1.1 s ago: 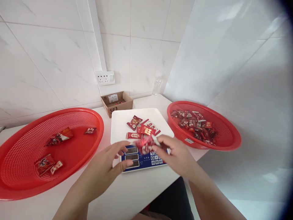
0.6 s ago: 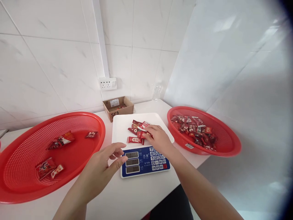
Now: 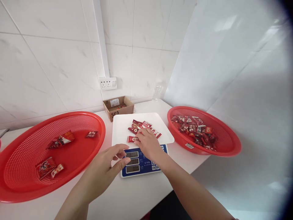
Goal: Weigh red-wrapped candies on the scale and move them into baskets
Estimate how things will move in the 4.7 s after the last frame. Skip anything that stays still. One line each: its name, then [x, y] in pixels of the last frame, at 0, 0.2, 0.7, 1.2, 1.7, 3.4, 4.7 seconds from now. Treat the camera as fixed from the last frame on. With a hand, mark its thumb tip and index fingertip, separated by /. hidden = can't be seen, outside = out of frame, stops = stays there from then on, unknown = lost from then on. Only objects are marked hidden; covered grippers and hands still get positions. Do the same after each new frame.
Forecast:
slim red candy bar: [133, 139] [132, 138] [112, 147] [114, 147] [111, 144] hidden hidden
red candy packet with yellow lettering: [145, 135] [144, 135] [142, 136] [140, 138] [144, 140] [144, 140] [118, 127]
left hand: [127, 157]/[128, 151] [126, 150]/[122, 139] [115, 142]/[112, 131] [116, 144]/[114, 132] [112, 140]/[106, 128] [96, 151]/[92, 143] [120, 127]/[118, 130]
right hand: [136, 139]/[135, 139] [133, 141]/[132, 138] [146, 137]/[142, 132] [139, 140]/[138, 137] [149, 136]/[147, 131] [196, 135]/[196, 126] [177, 135]/[174, 129]

